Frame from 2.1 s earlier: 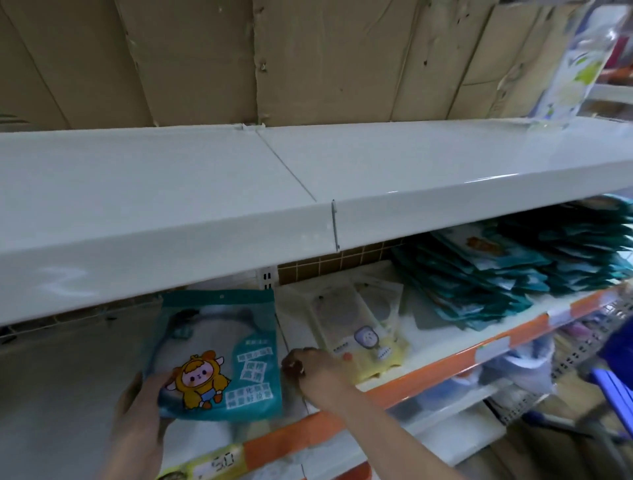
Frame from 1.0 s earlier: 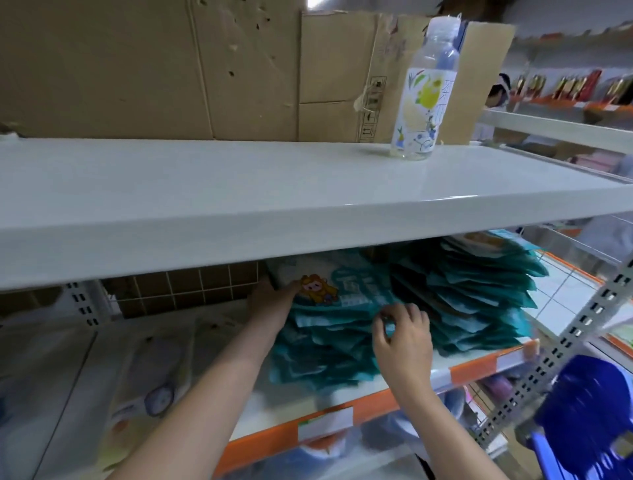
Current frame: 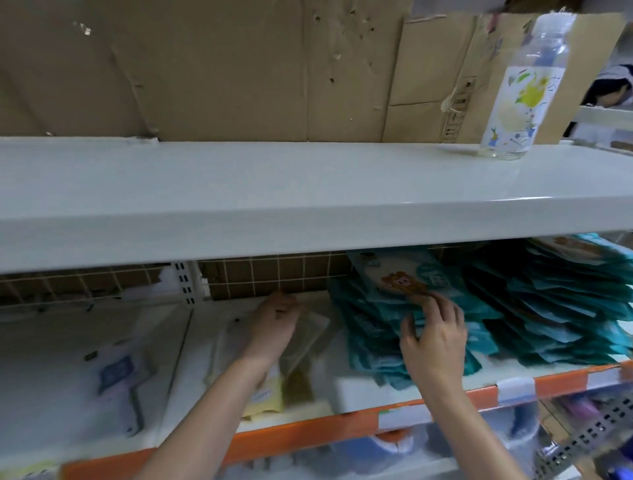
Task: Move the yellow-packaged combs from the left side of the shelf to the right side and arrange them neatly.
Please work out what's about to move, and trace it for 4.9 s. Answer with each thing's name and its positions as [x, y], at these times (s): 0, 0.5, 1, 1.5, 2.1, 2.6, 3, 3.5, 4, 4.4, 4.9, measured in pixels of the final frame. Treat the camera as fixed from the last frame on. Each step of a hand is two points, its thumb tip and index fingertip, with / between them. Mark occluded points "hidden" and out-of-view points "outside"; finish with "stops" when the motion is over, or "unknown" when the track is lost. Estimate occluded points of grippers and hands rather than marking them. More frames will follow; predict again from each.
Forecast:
beige paddle brush: hidden outside outside outside outside outside outside outside outside [58, 370] [68, 377]
left hand: [295, 303]/[302, 302] [6, 404]/[12, 402] outside outside outside outside outside outside outside outside outside
right hand: [409, 313]/[413, 304] [202, 379]/[199, 372] [50, 407]/[40, 409] outside outside outside outside outside outside [14, 453]/[13, 447] [69, 399]/[97, 384]

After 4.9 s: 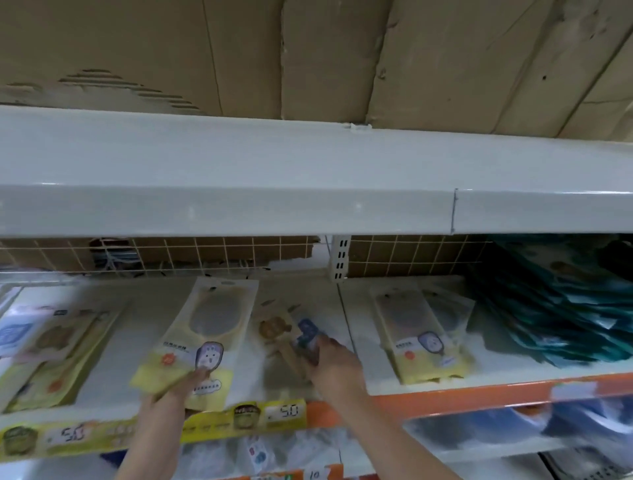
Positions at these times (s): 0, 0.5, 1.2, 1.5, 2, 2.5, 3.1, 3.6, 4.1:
yellow comb package: [206, 341] [364, 327] [407, 329] [415, 331] stops
beige paddle brush: [51, 341] [51, 341] [51, 341] [51, 341] [51, 341] [51, 341] [59, 339] [93, 328] [264, 314]
blue paddle brush: [12, 336] [12, 336] [12, 336] [12, 336] [12, 336] [12, 336] [24, 339] [8, 316] [155, 323]
left hand: [212, 363]/[194, 361] [372, 347]/[349, 343] [436, 352]/[389, 322] [411, 337]/[377, 319] [243, 340]/[244, 332] [21, 364]/[5, 358] outside outside [131, 351]/[126, 379]
right hand: [303, 348]/[313, 339] [468, 362]/[467, 362] [488, 383]/[480, 375] [495, 364]/[491, 361] [376, 324]/[375, 330] [162, 352]/[155, 360] [20, 384]/[63, 363] [77, 359]/[88, 351] [265, 358]/[252, 365]

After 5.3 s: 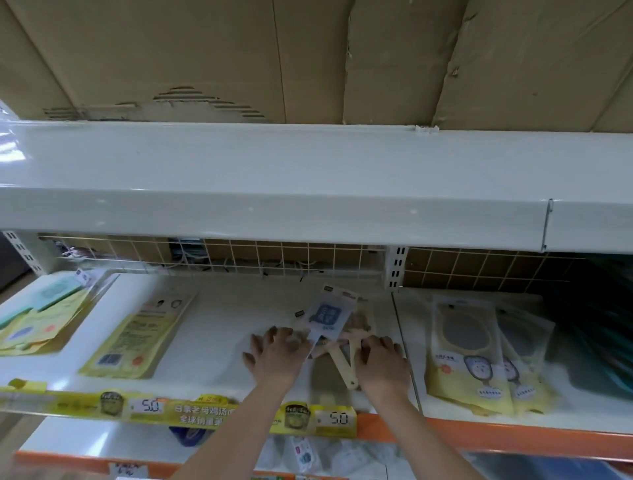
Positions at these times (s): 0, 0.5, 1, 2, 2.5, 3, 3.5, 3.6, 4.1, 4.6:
green paddle brush: [54, 294] [54, 294] [54, 294] [41, 286] [107, 301] [109, 314] [134, 316] [148, 315] [281, 313] [324, 316]
yellow comb package: [141, 336] [141, 336] [143, 334] [171, 314] [194, 303] [183, 341] [195, 339] [214, 323] [366, 339] [489, 346]
left hand: [309, 338]/[294, 328] [232, 331]/[229, 325] [34, 329]/[19, 322] [4, 319]/outside [64, 339]/[60, 335] [70, 354]/[68, 350] [101, 343]/[99, 351] [120, 343]/[115, 351] [263, 344]/[264, 351] [317, 340]/[303, 333]
right hand: [361, 345]/[364, 342] [294, 330]/[293, 327] [121, 345]/[158, 336] [145, 345]/[160, 337] [183, 346]/[187, 315] [170, 366]/[211, 336] [185, 364]/[184, 363] [207, 354]/[205, 352] [378, 363]/[373, 365] [506, 355]/[506, 349]

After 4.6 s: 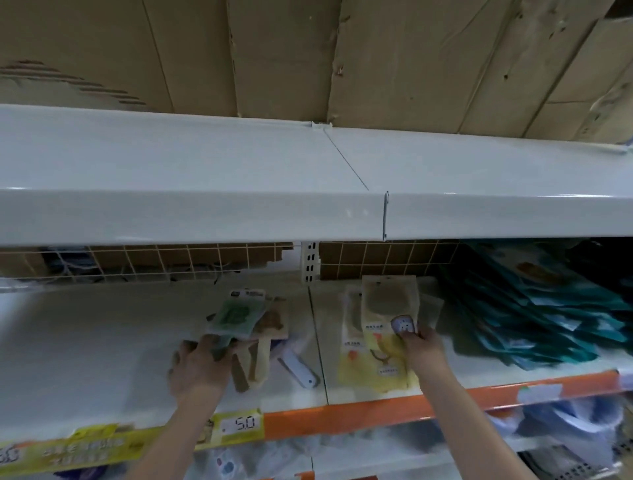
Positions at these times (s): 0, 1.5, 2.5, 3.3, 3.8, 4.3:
yellow comb package: [392, 327] hidden hidden hidden hidden [398, 308]
yellow comb package: outside outside outside outside outside [44, 343]
left hand: [228, 343]/[213, 337] outside outside outside outside outside
right hand: [403, 333]/[404, 327] [46, 368]/[17, 370] outside outside outside [11, 381]/[19, 361]

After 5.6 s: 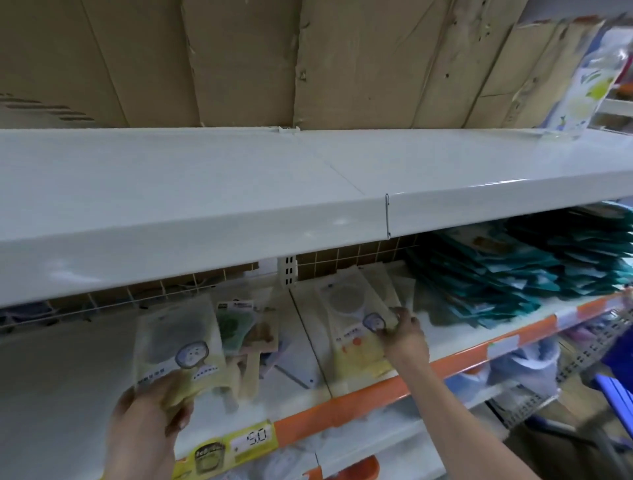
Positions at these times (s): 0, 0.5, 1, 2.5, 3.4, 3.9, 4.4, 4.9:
beige paddle brush: [262, 335] [262, 335] [262, 335] hidden [218, 322] [224, 324] hidden hidden
green paddle brush: [232, 327] [232, 327] [232, 327] [227, 336] [175, 329] [185, 341] [198, 333] [195, 344]
yellow comb package: [180, 351] [327, 322] [384, 300] [372, 306] stops
yellow comb package: [356, 325] [358, 321] [367, 340] stops
left hand: [179, 373]/[178, 384] [324, 329]/[316, 325] [381, 319]/[355, 309] [209, 362]/[206, 377] [184, 346]/[160, 355] [189, 341]/[178, 360] [199, 350]/[178, 351] [183, 348]/[179, 365]
right hand: [377, 328]/[395, 312] [383, 334]/[392, 316] [409, 328]/[412, 305] [250, 347]/[269, 333] [223, 338]/[224, 328] [213, 366]/[228, 366] [215, 341]/[224, 339] [219, 341]/[218, 356]

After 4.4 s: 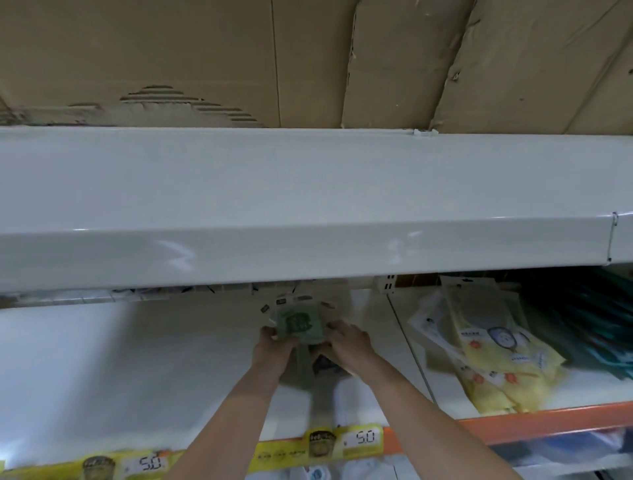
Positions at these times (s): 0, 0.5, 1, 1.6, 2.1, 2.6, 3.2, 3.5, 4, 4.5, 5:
beige paddle brush: hidden hidden hidden hidden [295, 301] [287, 300] [277, 299] [285, 297] [276, 288] hidden hidden
blue paddle brush: hidden hidden hidden hidden [260, 319] [245, 297] [260, 330] [268, 328] [261, 327] hidden hidden
green paddle brush: [300, 324] [297, 333] [290, 346] [297, 358] [284, 348] [279, 330] [283, 347] [285, 345] [281, 345] [281, 340] [285, 317]
left hand: [304, 341]/[282, 338] [289, 336]/[282, 351] [278, 349]/[287, 364] [283, 342]/[272, 354] [269, 343]/[280, 344] [273, 330]/[249, 307] [283, 353]/[254, 326] [285, 352]/[254, 319] [278, 350]/[273, 328] [286, 347]/[286, 345] [290, 327]/[283, 300]
right hand: [320, 336]/[323, 335] [324, 336]/[320, 350] [292, 373]/[288, 363] [306, 350]/[313, 351] [300, 345]/[299, 335] [300, 332]/[300, 297] [290, 335]/[297, 299] [295, 339]/[314, 281] [295, 334]/[303, 324] [286, 305]/[284, 304] [298, 311]/[300, 286]

